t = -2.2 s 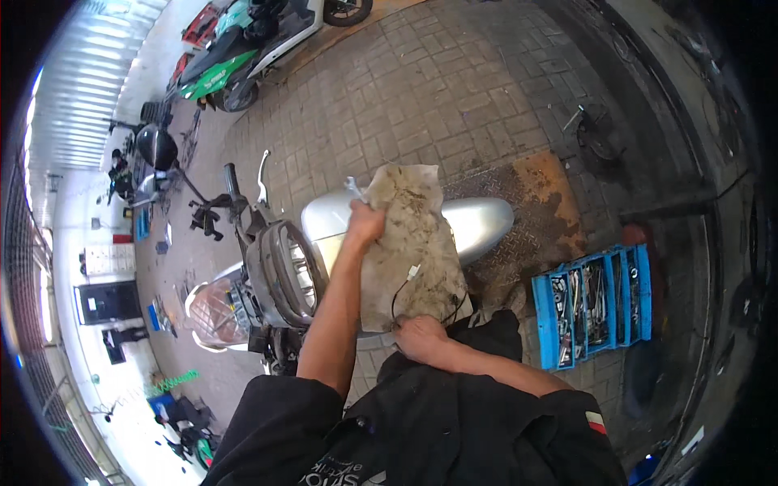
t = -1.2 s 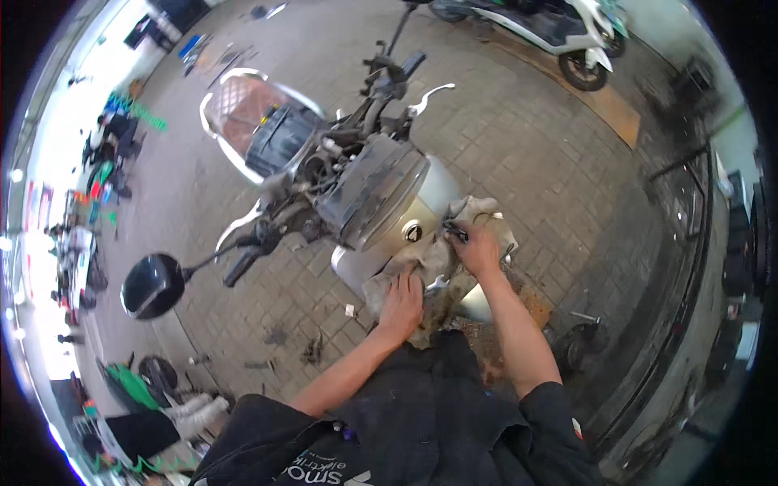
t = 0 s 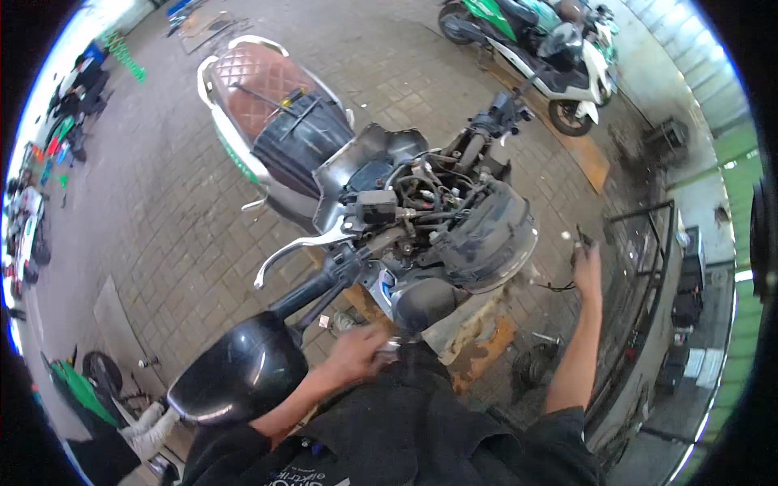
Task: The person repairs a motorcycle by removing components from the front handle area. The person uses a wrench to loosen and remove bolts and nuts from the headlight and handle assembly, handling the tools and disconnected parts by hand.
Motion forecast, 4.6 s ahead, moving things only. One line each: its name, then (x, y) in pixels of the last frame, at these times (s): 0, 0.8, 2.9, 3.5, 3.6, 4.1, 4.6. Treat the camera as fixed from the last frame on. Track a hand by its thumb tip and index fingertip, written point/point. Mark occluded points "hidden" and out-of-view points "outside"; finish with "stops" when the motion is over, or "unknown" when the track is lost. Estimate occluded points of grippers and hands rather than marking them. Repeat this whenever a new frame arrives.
silver open-end wrench: (389, 349) hidden (318, 194) (328, 186) (335, 185) (339, 188) (338, 192)
black switch cable with white connector: (571, 273) (507, 134) (480, 175) stops
silver brake lever: (292, 247) (292, 247) (326, 230) (329, 224) (251, 235) (256, 237) (254, 243)
left hand: (388, 352)/(386, 338) (239, 350)/(230, 344) (349, 242)/(322, 193) (352, 238)/(328, 190) (352, 237)/(329, 186) (358, 230)/(332, 193) (360, 229)/(331, 193)
right hand: (573, 242)/(577, 236) (452, 142)/(462, 140) (387, 236)/(383, 231) (385, 234)/(378, 221) (385, 233)/(378, 219) (381, 238)/(375, 220) (384, 231)/(383, 222)

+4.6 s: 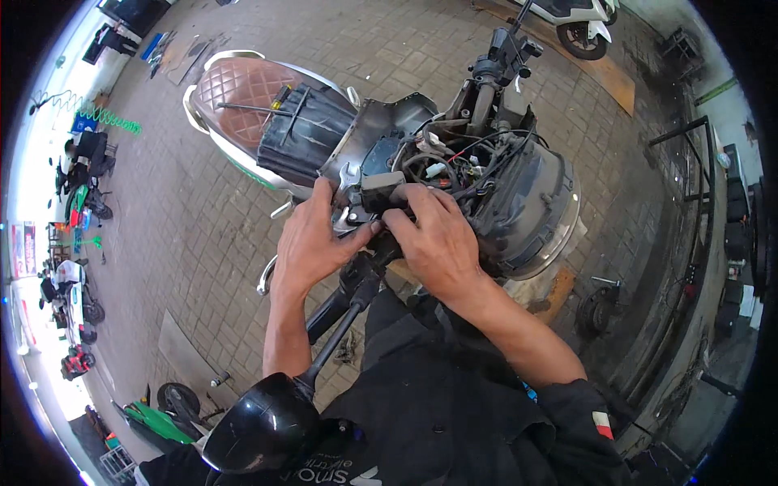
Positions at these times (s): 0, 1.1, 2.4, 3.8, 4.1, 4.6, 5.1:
silver open-end wrench: (342, 194) (350, 194) (352, 195) (360, 198) stops
silver brake lever: (266, 275) (274, 274) (278, 274) stops

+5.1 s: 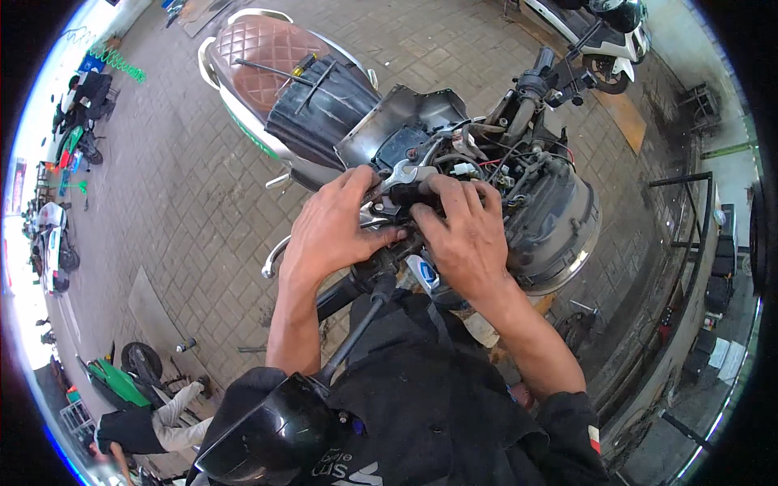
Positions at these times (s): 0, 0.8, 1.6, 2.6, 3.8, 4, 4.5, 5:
silver open-end wrench: (384, 186) (386, 186) (387, 186) (379, 183) (374, 164) stops
black switch cable with white connector: (530, 143) (533, 143) (532, 143) (535, 152) (546, 152) stops
silver brake lever: (276, 252) (275, 252) (276, 252) (269, 263) (271, 272) (272, 270) (273, 273) (278, 265)
left hand: (393, 233)/(371, 185) (396, 223)/(374, 187) (395, 223)/(375, 188) (392, 225)/(371, 185) (391, 208)/(366, 169) (391, 211)/(370, 169) (392, 225)/(374, 170) (386, 233)/(373, 175)
right hand: (429, 225)/(425, 211) (426, 224)/(424, 210) (425, 224)/(425, 211) (423, 223)/(422, 212) (414, 213)/(416, 209) (416, 215)/(418, 212) (415, 222)/(413, 219) (421, 221)/(420, 217)

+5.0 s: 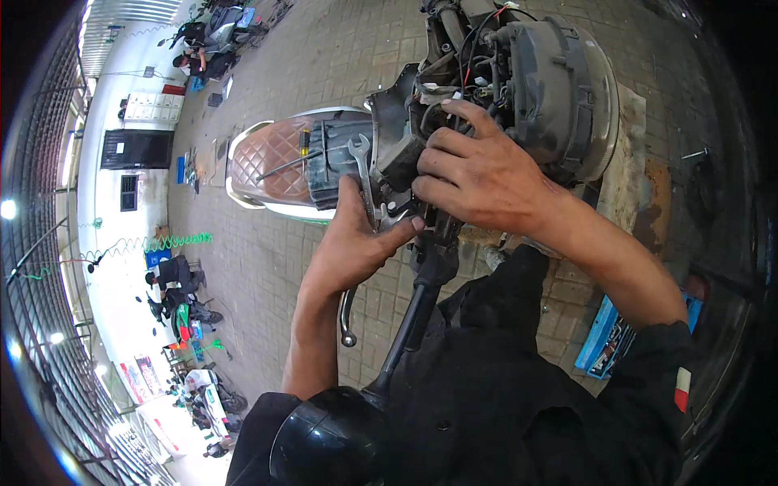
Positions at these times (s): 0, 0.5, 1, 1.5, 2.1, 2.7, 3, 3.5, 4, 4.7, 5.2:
silver open-end wrench: (365, 176) (367, 178) (372, 177) (367, 177) (366, 177) (366, 176) (366, 174) (361, 173) (362, 176) (363, 173) (378, 167)
silver brake lever: (348, 306) (351, 307) (353, 329) (355, 331) (355, 332) (357, 333) (357, 333) (356, 334) (355, 335) (356, 335) hidden
left hand: (421, 222)/(381, 184) (427, 215)/(384, 190) (418, 203)/(378, 189) (420, 205)/(375, 190) (421, 205)/(372, 188) (418, 203)/(371, 189) (419, 204)/(368, 187) (419, 203)/(367, 186) (425, 212)/(371, 188) (428, 215)/(373, 179) (425, 199)/(376, 184)
right hand: (438, 189)/(436, 187) (445, 196)/(432, 189) (439, 194)/(435, 188) (445, 194)/(434, 187) (444, 197)/(433, 186) (440, 188)/(439, 189) (447, 194)/(434, 187) (443, 192)/(443, 192) (441, 197)/(438, 191) (441, 203)/(435, 193) (444, 154)/(425, 133)

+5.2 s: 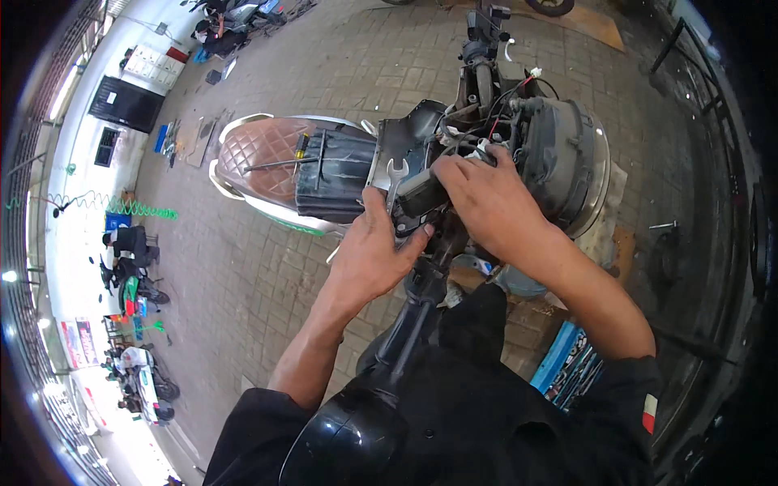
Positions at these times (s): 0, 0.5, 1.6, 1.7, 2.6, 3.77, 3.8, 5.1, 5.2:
silver open-end wrench: (393, 191) (403, 193) (415, 188) (405, 186) (409, 190) (412, 192) (412, 192) (405, 201) (408, 200)
black switch cable with white connector: (501, 97) (502, 114) (550, 148) (544, 143) (548, 133) (518, 108) (517, 108) (509, 168) (522, 173)
right hand: (455, 193)/(445, 172) (489, 196)/(476, 186) (474, 251)/(464, 222) (456, 225)/(448, 205) (452, 222)/(445, 213) (451, 222)/(441, 209) (452, 221)/(441, 209) (532, 123)/(533, 83) (564, 143)/(567, 109)

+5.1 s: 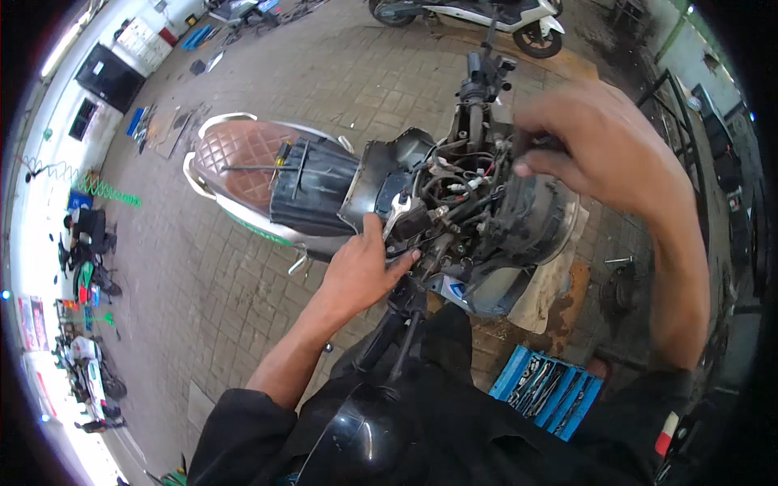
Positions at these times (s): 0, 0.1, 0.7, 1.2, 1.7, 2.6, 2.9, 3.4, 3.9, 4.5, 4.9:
silver open-end wrench: (393, 220) (396, 219) (400, 212) (395, 210) (393, 212) (514, 220) (434, 275) (423, 247) (419, 242) (460, 277) (547, 305)
black switch cable with white connector: (492, 200) (502, 205) (526, 182) (521, 174) (515, 173) (513, 166) stops
silver brake lever: (328, 347) (331, 347) (323, 331) (319, 333) (322, 334) (311, 338) (298, 303) (298, 292) (308, 341) (348, 323) (382, 326)
left hand: (412, 255)/(374, 234) (415, 256)/(377, 234) (416, 260)/(378, 231) (417, 264)/(378, 226) (418, 267)/(376, 229) (400, 257)/(384, 205) (398, 243)/(382, 220) (399, 239)/(378, 221) (398, 253)/(378, 239) (412, 268)/(397, 224) (414, 303)/(399, 241)
right hand: (528, 168)/(534, 136) (549, 186)/(555, 158) (433, 243)/(428, 237) (438, 242)/(427, 235) (436, 245)/(426, 239) (517, 219)/(496, 207) (442, 288)/(434, 278) (429, 266)/(432, 254) (445, 273)/(437, 250) (475, 309)/(475, 287) (542, 311)/(539, 305)

